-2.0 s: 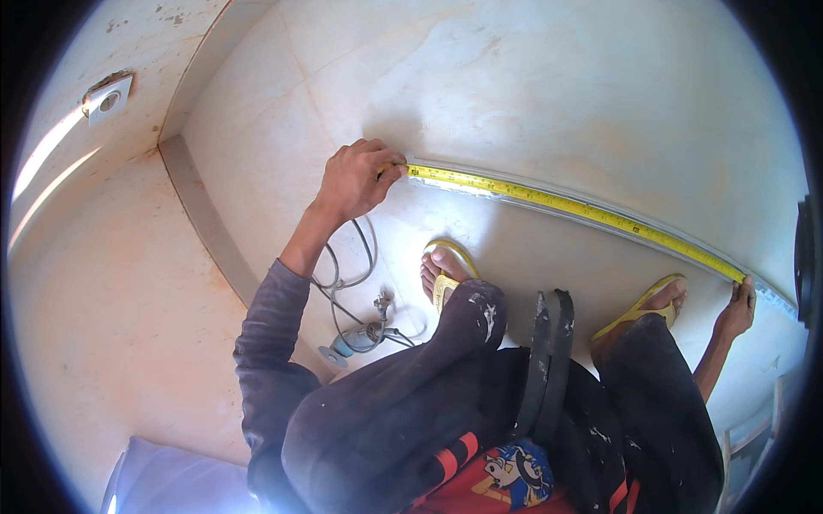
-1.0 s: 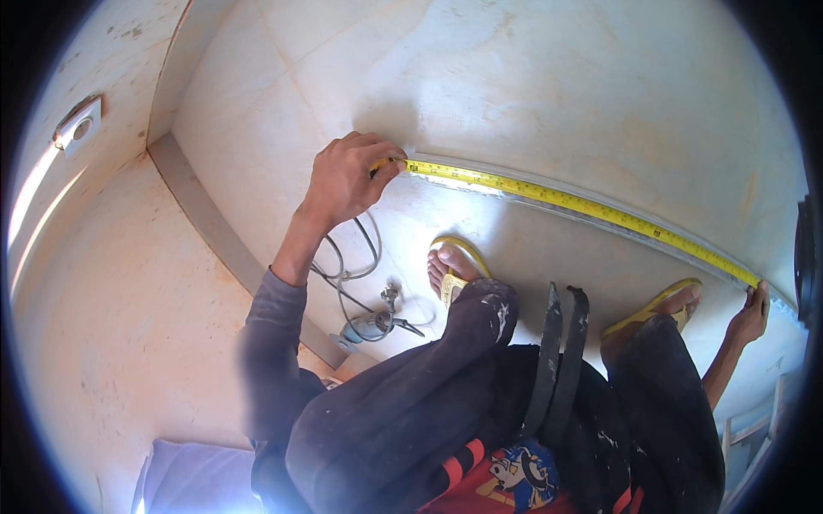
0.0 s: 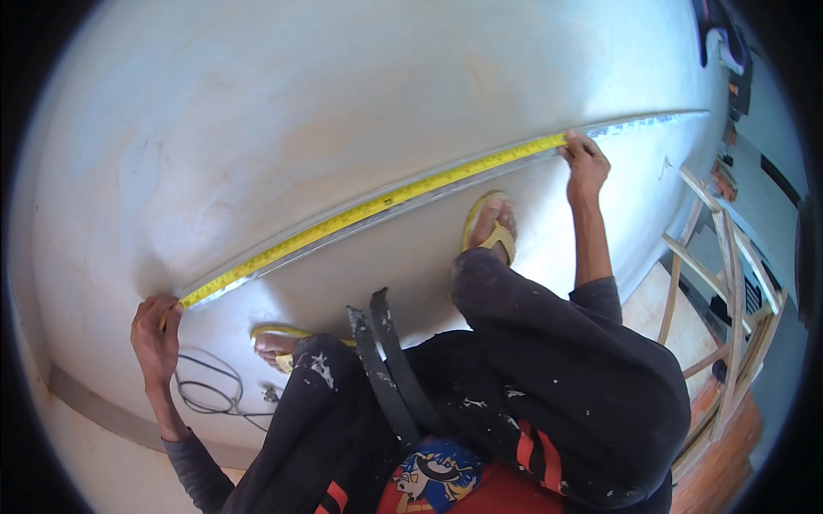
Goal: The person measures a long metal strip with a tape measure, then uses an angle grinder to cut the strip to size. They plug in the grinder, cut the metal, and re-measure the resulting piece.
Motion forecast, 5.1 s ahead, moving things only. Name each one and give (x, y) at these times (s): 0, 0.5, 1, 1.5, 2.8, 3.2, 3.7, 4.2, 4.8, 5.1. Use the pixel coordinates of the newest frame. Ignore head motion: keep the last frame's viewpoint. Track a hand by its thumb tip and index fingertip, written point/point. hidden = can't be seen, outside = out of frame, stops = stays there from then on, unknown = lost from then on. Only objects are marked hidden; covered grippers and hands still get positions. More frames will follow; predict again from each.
yellow tape measure: (170, 312) (163, 307) (166, 293) (181, 277) (191, 277) (167, 305) (164, 310) (167, 307) (177, 289) (180, 287)
right hand: (572, 133)/(571, 132) (574, 134)/(571, 135) (574, 147)/(571, 147) (574, 140)/(571, 141) (575, 140)/(572, 139) (571, 148)/(567, 142) (594, 144)/(592, 141) (599, 145)/(595, 141) (577, 134)/(575, 133) (575, 147)/(573, 146)

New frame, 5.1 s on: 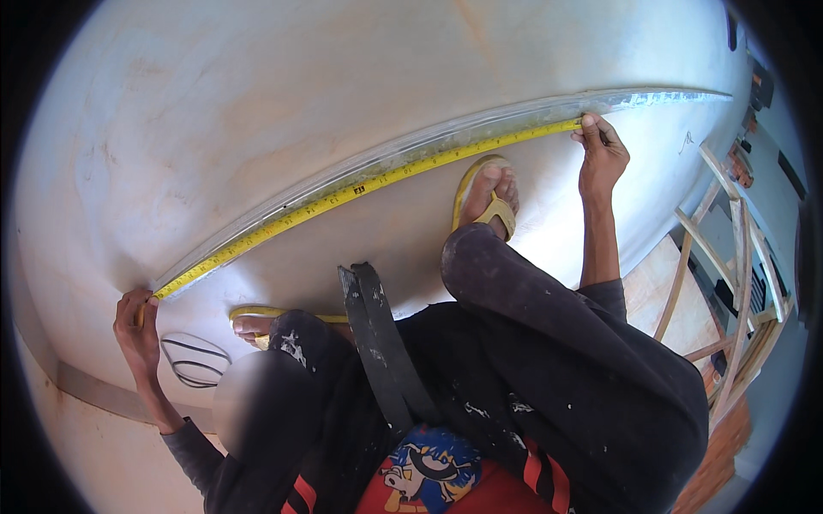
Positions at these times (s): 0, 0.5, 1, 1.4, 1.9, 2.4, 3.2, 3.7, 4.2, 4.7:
yellow tape measure: (145, 306) (148, 309) (155, 375) (228, 327) (336, 271) (581, 182) (590, 190) stops
left hand: (149, 300)/(147, 296) (148, 300)/(146, 294) (158, 336)/(149, 325) (185, 285)/(145, 233) (228, 164)/(275, 134) (311, 204)/(297, 156) (210, 173)/(199, 144) (264, 150)/(261, 121) outside/(348, 471) unknown
right hand: (587, 116)/(584, 113) (586, 110)/(584, 108) (604, 143)/(599, 138) (395, 171)/(390, 168) (334, 298)/(311, 223) (555, 190)/(590, 161) (566, 203)/(586, 190) (665, 369)/(684, 298) (675, 374)/(658, 351) (582, 485)/(569, 474)

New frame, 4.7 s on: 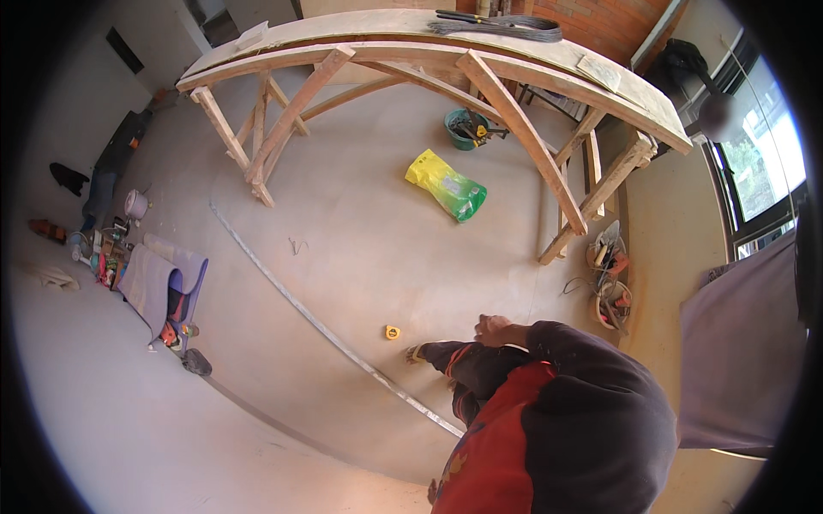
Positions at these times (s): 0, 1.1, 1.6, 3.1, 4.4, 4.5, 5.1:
left hand: (408, 481)/(409, 477) (293, 345)/(303, 353) (165, 264)/(167, 268) (267, 69)/(267, 72) (352, 27)/(347, 31) (356, 28)/(350, 32) (374, 24)/(368, 28)
right hand: (477, 342)/(481, 336) (286, 172)/(288, 174) (279, 198)/(284, 197) (255, 96)/(257, 100) (465, 93)/(475, 97) (471, 106)/(482, 109) (468, 109)/(479, 113)

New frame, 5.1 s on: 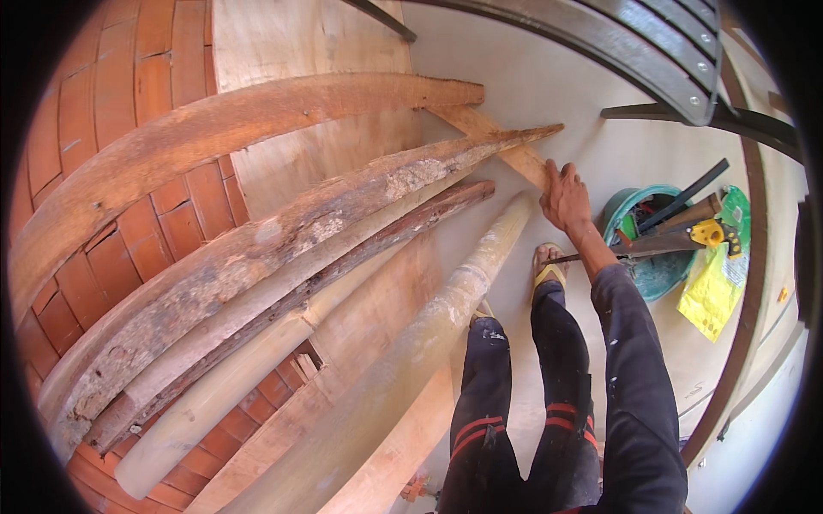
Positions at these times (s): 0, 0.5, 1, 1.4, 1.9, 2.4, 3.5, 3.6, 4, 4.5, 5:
short wooden block: (508, 149) (619, 431) outside outside outside outside (699, 506) hidden hidden hidden hidden
left hand: (426, 509)/(431, 503) (397, 484)/(401, 472) outside outside outside outside (686, 497)/(685, 488) (701, 497)/(701, 487) unknown
right hand: (547, 196)/(552, 163) (604, 343)/(571, 337) outside outside outside outside (688, 501)/(696, 498) (710, 493)/(719, 489) unknown

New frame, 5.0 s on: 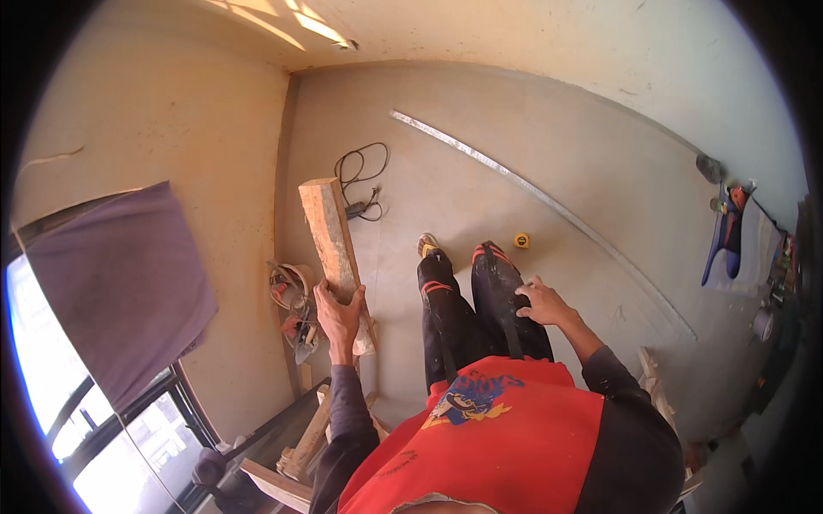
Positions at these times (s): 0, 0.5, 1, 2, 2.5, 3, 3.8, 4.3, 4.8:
long silver metal strip: (553, 204) (553, 204) (527, 204) (529, 161) (523, 171) (524, 171) (532, 182) (517, 186) (510, 181)
short wooden block: (338, 263) (430, 177) (481, 197) (466, 153) (467, 152) (468, 153) (479, 163) stops
left hand: (359, 291)/(325, 281) (406, 206)/(402, 186) (454, 210)/(456, 194) (473, 161)/(460, 151) (467, 169)/(454, 156) (467, 168)/(455, 157) (458, 138)/(463, 126) (433, 153)/(438, 142) (439, 155)/(441, 144)
right hand: (515, 317)/(520, 293) (533, 229)/(548, 206) (545, 210)/(549, 198) (535, 182)/(539, 170) (535, 189)/(540, 178) (535, 188)/(540, 178) (549, 205)/(553, 193) (536, 202)/(535, 191) (539, 203)/(539, 190)

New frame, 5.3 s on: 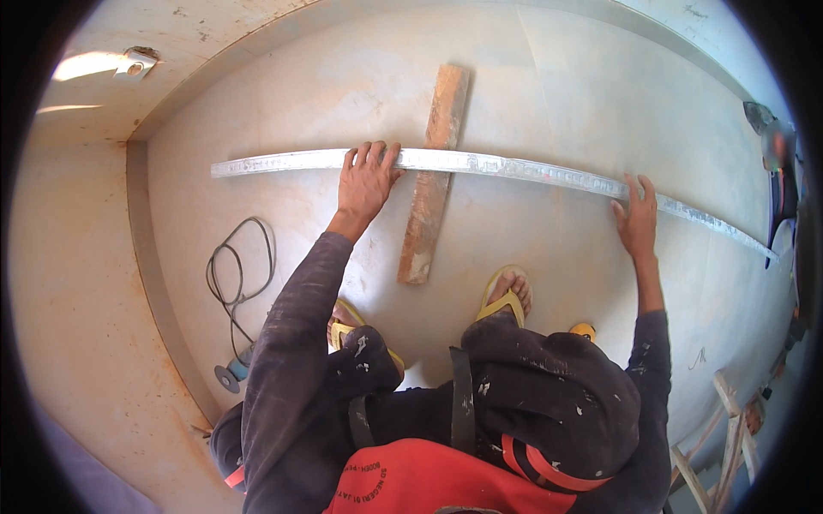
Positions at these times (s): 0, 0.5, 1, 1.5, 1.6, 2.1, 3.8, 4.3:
long silver metal strip: (553, 173) (555, 173) (551, 172) (409, 151) stops
short wooden block: (433, 177) (428, 177) (470, 176) (455, 181) stops
teal corded angle grinder: (237, 370) (237, 370) (237, 370) (237, 370) (237, 370) (237, 370) (123, 251) (129, 183)
left hand: (398, 172)/(394, 146) (393, 169)/(387, 144) (398, 160)/(394, 136) (319, 305)/(309, 280) (272, 365)/(268, 352) (251, 376)/(267, 369) (147, 247)/(132, 240) (149, 190)/(136, 190)
right hand: (618, 203)/(626, 178) (397, 254)/(425, 213) (456, 254)/(473, 219) (532, 244)/(512, 235) (591, 261)/(543, 270) (348, 173)/(351, 164) unknown

